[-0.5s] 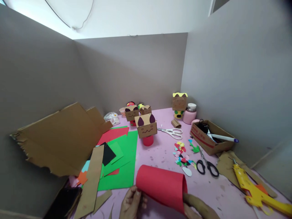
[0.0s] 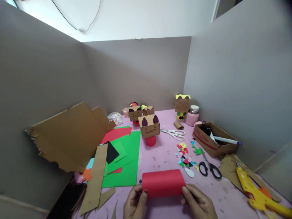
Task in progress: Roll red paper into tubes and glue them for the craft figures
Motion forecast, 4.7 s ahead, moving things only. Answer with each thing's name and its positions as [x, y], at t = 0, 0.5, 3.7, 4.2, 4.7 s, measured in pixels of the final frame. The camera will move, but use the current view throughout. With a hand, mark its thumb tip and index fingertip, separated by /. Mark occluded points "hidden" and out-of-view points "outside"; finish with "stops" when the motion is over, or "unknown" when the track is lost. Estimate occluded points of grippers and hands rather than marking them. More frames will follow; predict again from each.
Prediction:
red paper sheet: [163, 183] [161, 187] hidden [162, 189] [163, 187]

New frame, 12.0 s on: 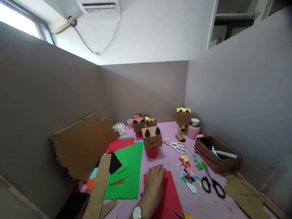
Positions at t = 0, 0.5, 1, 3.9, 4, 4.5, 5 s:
red paper sheet: [166, 195] [166, 209] [166, 217] outside [167, 217] [166, 214] outside
left hand: [160, 184]/[167, 174] [178, 217]/[176, 191] outside outside outside outside outside

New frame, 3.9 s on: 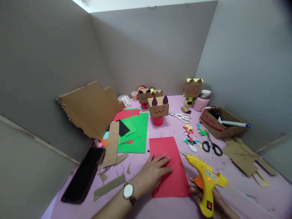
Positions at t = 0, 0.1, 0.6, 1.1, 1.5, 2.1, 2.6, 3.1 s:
yellow hot glue gun: [207, 176] [211, 174] [207, 173] [201, 175] [200, 177] stops
left hand: [162, 175]/[175, 170] [166, 178]/[179, 172] [182, 196]/[191, 188] [164, 185]/[173, 189] [152, 186]/[162, 179] [156, 190]/[154, 189] [156, 193]/[157, 191] [157, 195]/[159, 189]
right hand: [213, 189]/[202, 179] [215, 188]/[203, 177] [211, 183]/[199, 177] [206, 185]/[196, 178] [205, 189]/[196, 180] [204, 189]/[194, 181] [206, 192]/[196, 181] [204, 189]/[194, 180]

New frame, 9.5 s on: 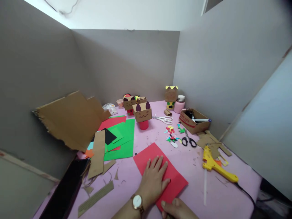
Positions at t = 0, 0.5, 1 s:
left hand: [170, 181]/[168, 163] [176, 194]/[169, 163] unknown
right hand: [158, 199]/outside [178, 201]/[174, 181] outside/[176, 195]

